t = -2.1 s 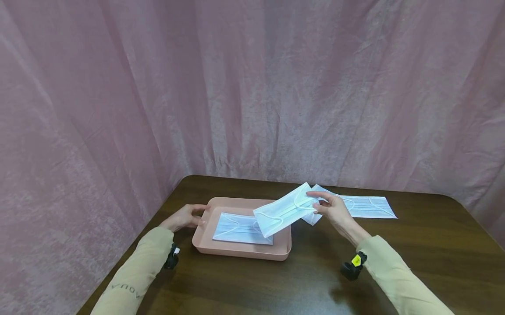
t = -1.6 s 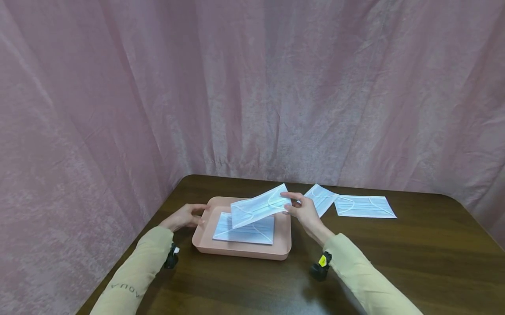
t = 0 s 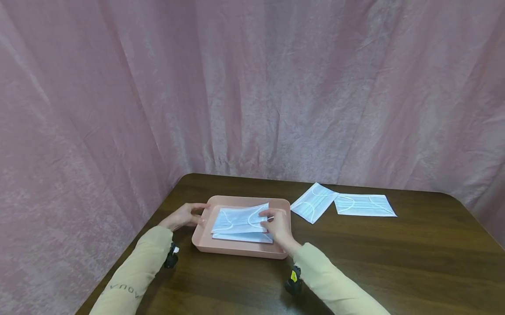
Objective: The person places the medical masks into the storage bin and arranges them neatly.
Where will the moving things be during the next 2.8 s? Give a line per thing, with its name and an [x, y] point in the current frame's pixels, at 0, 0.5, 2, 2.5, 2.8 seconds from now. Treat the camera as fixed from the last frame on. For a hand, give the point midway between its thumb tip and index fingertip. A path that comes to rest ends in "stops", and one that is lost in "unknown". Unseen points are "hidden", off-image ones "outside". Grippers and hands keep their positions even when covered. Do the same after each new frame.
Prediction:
right hand: [258, 218] [260, 220] [268, 220] [301, 195] [330, 192]

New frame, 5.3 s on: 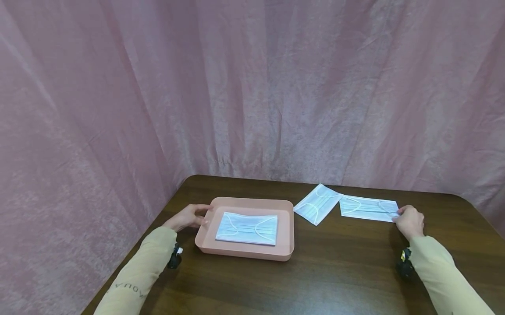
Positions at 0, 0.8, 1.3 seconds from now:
light blue medical mask: [369, 208] [366, 212] [367, 218]

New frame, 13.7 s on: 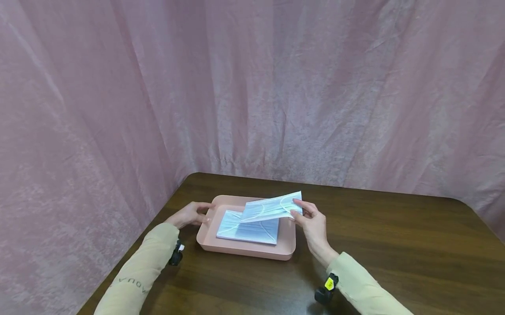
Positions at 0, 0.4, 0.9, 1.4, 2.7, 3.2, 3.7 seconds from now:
light blue medical mask: hidden [255, 211] [248, 217] [248, 220] [249, 224] stops

